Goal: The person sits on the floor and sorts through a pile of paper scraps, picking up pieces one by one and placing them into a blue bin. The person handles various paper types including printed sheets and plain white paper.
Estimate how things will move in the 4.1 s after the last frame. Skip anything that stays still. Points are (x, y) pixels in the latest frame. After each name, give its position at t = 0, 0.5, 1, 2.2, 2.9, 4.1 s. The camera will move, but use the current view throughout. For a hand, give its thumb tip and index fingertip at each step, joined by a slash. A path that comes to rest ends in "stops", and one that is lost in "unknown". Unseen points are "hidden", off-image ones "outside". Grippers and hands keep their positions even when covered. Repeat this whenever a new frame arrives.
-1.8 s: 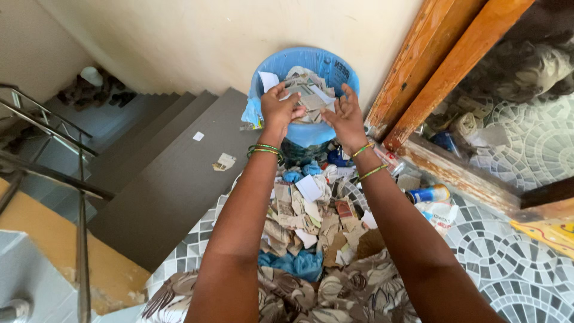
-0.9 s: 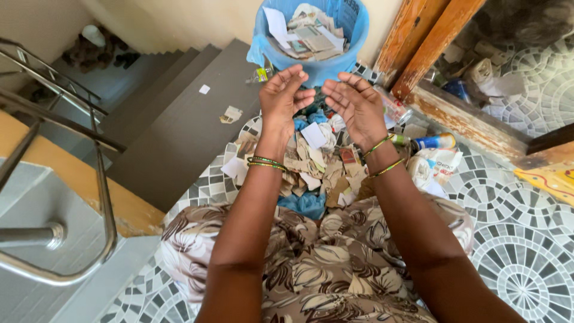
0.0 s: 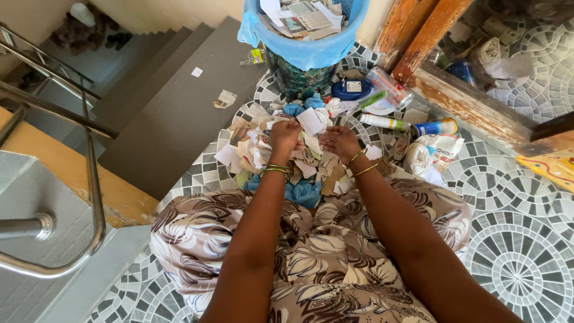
white and pale green paper scraps: hidden (313, 146) (313, 149) (325, 128) (336, 53) (314, 10)
left hand: (302, 125)/(300, 127) (302, 133)/(302, 129) (311, 136)/(304, 132) (321, 129)/(307, 119) (327, 55)/(311, 47) (306, 5)/outside
right hand: (326, 133)/(327, 130) (321, 140)/(325, 133) (318, 140)/(322, 133) (337, 122)/(335, 126) (364, 54)/(353, 48) (336, 6)/outside

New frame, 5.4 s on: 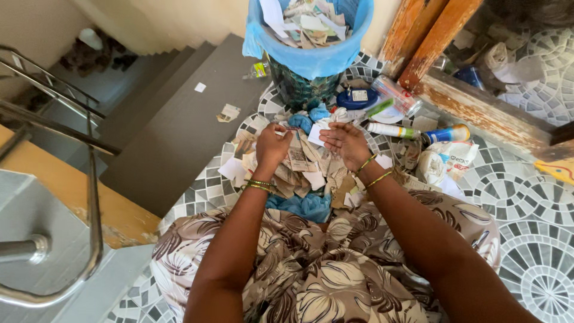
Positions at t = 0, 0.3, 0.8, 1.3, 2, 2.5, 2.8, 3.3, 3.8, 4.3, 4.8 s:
newspaper scraps with blue lettering: (300, 156) (300, 156) (304, 153) (310, 150) (311, 147) (306, 135) (306, 137) (318, 123) (324, 63) (325, 14) (318, 13)
white rectangular paper: (318, 134) (321, 130) (318, 136) (323, 133) (329, 129) (322, 133) (323, 132) (337, 133) stops
left hand: (292, 132)/(284, 131) (288, 135)/(277, 133) (298, 144)/(286, 131) (309, 151)/(296, 131) (316, 141)/(297, 127) (311, 137)/(295, 132) (305, 142)/(292, 129) (308, 120)/(294, 104) (316, 61)/(299, 45) (311, 15)/outside (302, 19)/outside
right hand: (333, 130)/(331, 126) (318, 145)/(319, 139) (312, 162)/(318, 139) (321, 150)/(319, 134) (324, 139)/(328, 123) (314, 147)/(314, 131) (317, 142)/(316, 128) (346, 117)/(348, 110) (383, 76)/(359, 77) (366, 17)/(371, 1) (341, 15)/outside

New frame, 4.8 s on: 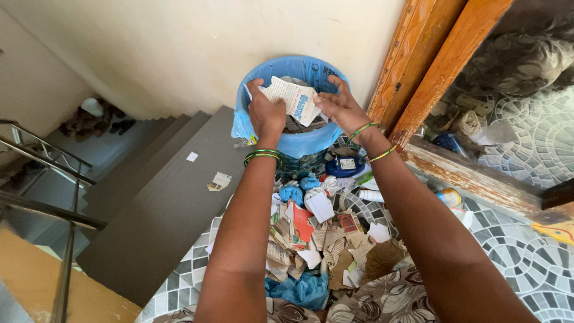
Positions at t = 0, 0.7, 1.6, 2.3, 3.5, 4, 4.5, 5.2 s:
red carton piece with paper scraps: (301, 222) (301, 222) (301, 222) (296, 216) (302, 215) (302, 215) (303, 198) (315, 137)
left hand: (280, 101)/(259, 81) (284, 98)/(259, 77) (270, 166)/(270, 162) (284, 209)/(278, 203) (298, 214)/(285, 204) (300, 211)/(295, 208) (296, 197)/(295, 198) (297, 126)/(300, 131)
right hand: (317, 100)/(331, 79) (318, 102)/(331, 76) (368, 171)/(340, 164) (306, 207)/(305, 203) (308, 212)/(309, 207) (313, 209)/(314, 203) (326, 194)/(326, 188) (335, 131)/(321, 126)

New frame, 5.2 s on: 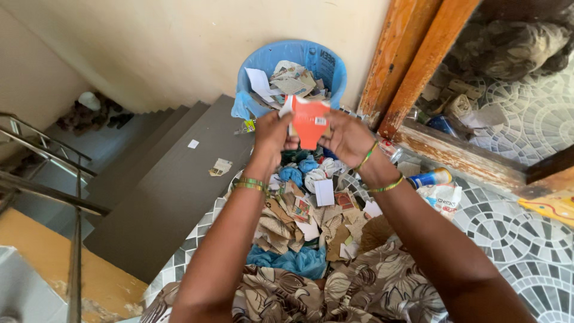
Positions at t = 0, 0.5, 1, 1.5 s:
red carton piece with paper scraps: (309, 122) (285, 84) (284, 82) (281, 95)
left hand: (291, 112)/(294, 117) (269, 79)/(273, 83) (262, 74)/(268, 75) (264, 69)/(254, 64)
right hand: (327, 114)/(314, 110) (308, 68)/(303, 66) (306, 58)/(298, 62) (312, 54)/(314, 50)

